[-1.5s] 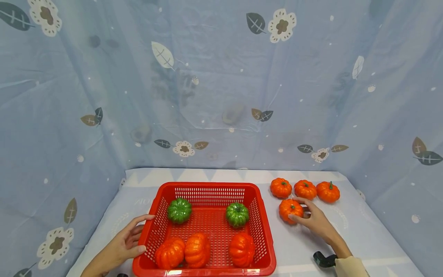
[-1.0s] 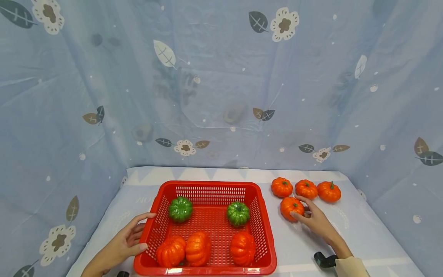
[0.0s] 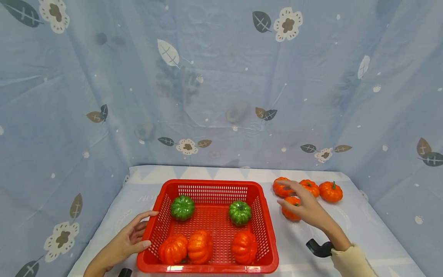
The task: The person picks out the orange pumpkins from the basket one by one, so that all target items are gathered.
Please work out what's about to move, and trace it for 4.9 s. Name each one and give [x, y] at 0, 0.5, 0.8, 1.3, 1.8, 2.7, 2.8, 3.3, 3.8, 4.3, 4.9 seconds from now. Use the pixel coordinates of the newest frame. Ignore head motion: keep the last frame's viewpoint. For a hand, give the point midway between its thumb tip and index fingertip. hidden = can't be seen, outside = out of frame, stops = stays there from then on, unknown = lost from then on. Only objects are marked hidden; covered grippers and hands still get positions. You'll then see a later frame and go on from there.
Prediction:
small orange pumpkin: [200, 246] [200, 246] [200, 246] [200, 246] [200, 246] [210, 246] [210, 246] [203, 227] [209, 211] [223, 203] [242, 199]
right hand: [276, 192] [241, 195] [219, 204] [195, 222] [185, 237] [204, 251] [205, 252] [198, 229] [205, 212] [219, 201] [239, 198]

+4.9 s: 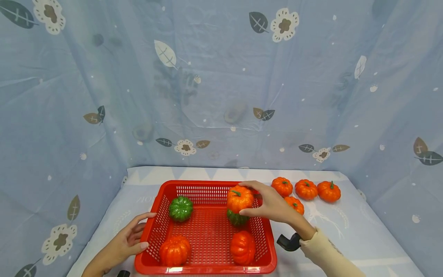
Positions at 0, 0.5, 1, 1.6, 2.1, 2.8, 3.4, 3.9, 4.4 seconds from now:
small orange pumpkin: [240, 199] [259, 195] [280, 189] [304, 190] [316, 195] [319, 208] stops
right hand: [237, 199] [258, 194] [280, 189] [304, 189] [316, 194] [320, 207] [318, 208] [310, 189] [272, 181]

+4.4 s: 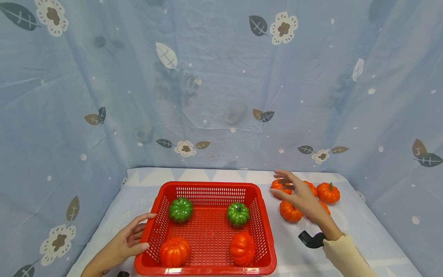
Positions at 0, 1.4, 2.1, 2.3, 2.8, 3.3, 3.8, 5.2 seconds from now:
small orange pumpkin: [175, 252] [175, 252] [175, 252] [174, 252] [184, 249] [195, 247] [199, 244] [216, 204]
right hand: [271, 182] [185, 225] [176, 254] [176, 255] [177, 252] [190, 252] [191, 250] [208, 204]

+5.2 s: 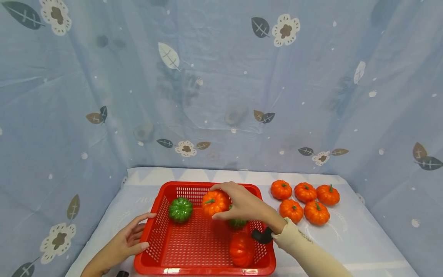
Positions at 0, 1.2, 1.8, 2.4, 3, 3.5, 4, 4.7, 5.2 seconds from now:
small orange pumpkin: [216, 204] [267, 195] [295, 197] [320, 197] [340, 200] [345, 205] [343, 213] stops
right hand: [209, 204] [263, 194] [293, 193] [320, 193] [339, 196] [345, 202] [345, 208] [344, 209] [342, 199]

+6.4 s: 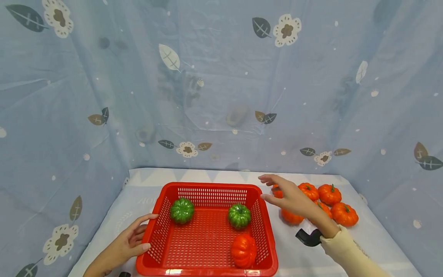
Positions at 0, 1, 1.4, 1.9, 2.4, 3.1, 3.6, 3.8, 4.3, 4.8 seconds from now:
small orange pumpkin: [244, 251] [244, 251] [244, 252] [241, 247] [235, 226] [241, 215] [260, 210] [268, 211] [289, 217] [299, 230]
right hand: [259, 188] [224, 242] [234, 255] [235, 250] [229, 227] [237, 214] [257, 211] [266, 212] [286, 217] [296, 230]

